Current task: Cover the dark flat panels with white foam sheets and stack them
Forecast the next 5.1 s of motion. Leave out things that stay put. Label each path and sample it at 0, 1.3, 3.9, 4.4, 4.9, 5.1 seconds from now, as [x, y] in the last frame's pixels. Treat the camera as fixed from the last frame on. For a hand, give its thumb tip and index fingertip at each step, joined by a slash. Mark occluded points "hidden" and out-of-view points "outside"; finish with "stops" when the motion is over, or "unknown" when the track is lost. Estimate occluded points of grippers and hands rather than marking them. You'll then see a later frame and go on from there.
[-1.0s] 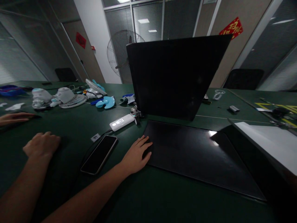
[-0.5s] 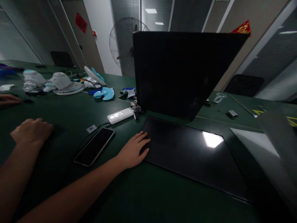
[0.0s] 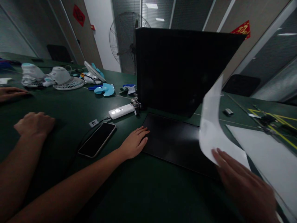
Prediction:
glossy white sheet: [217, 133] [183, 144] [185, 139] [185, 139] hidden hidden
thin white foam sheet: [271, 158] [271, 158] [266, 161] [199, 150] [189, 157] [185, 151]
left hand: [148, 138]/[151, 132] [143, 139]/[150, 135] [67, 127]/[62, 135] unknown
right hand: [224, 174]/[218, 154] [205, 174]/[201, 155] [267, 165]/[269, 161] [207, 168]/[196, 154] [194, 174]/[185, 162] [192, 176]/[183, 163]

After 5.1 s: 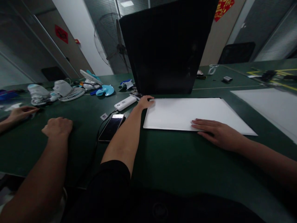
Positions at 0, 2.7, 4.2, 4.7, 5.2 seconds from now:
thin white foam sheet: [190, 114] [179, 115] hidden hidden hidden
thin white foam sheet: [274, 107] [218, 96] [194, 116] stops
thin white foam sheet: hidden [257, 99] [257, 99] [250, 95] [241, 89]
left hand: [156, 100]/[155, 97] [151, 100]/[154, 99] stops
right hand: [201, 133]/[191, 126] [217, 125]/[207, 119] [254, 112]/[265, 112] unknown

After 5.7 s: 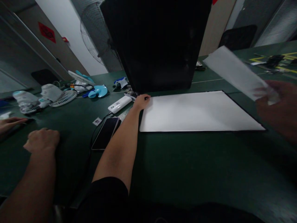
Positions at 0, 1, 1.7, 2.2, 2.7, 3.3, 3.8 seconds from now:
dark flat panel: hidden hidden hidden hidden hidden [180, 126] [187, 123]
thin white foam sheet: [239, 73] [196, 113] [195, 111] [195, 112] [192, 112] [195, 108] [197, 104]
right hand: [260, 96]/[264, 83] [203, 134]/[189, 126] [206, 133]/[195, 121] [208, 132]/[197, 123] [211, 130]/[198, 125] [214, 125]/[202, 124] [225, 116]/[216, 111]

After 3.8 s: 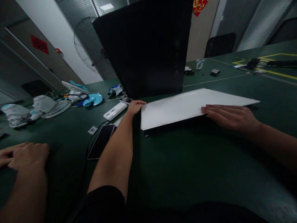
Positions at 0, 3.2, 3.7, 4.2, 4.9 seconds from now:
dark flat panel: [181, 125] hidden hidden hidden [208, 132]

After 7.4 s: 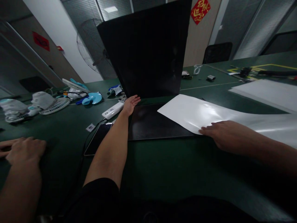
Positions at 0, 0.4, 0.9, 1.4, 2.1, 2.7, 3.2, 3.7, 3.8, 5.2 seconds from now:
dark flat panel: [155, 124] [155, 124] [155, 124] [155, 124] [178, 132] [180, 133] [185, 133] stops
glossy white sheet: [218, 118] [182, 124] [178, 120] [179, 120] [180, 116] [178, 116] stops
thin white foam sheet: [271, 93] [271, 93] [271, 93] [271, 93] [271, 93] [271, 93] [271, 93] [271, 93] outside outside
left hand: [134, 98]/[138, 96] [134, 97]/[137, 96] [144, 103]/[143, 102] [144, 108]/[145, 104] [141, 105]/[144, 98] [143, 105]/[144, 103] stops
right hand: [214, 139]/[199, 135] [203, 139]/[185, 139] [193, 138]/[180, 133] [192, 139]/[180, 128] [194, 132]/[183, 123] [215, 109]/[218, 105] [238, 104]/[244, 99] [262, 104]/[277, 105] [260, 105]/[272, 106] [248, 107]/[257, 105]

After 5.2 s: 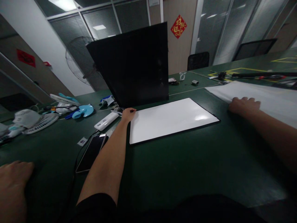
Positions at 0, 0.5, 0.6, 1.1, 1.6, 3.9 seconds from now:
thin white foam sheet: [253, 96] [252, 95] [252, 95] [195, 100] [177, 117] [170, 119]
right hand: [228, 105]/[235, 102] [237, 101]/[236, 97] [238, 100]/[237, 95] [209, 105]/[201, 100] [193, 125]/[182, 124] unknown

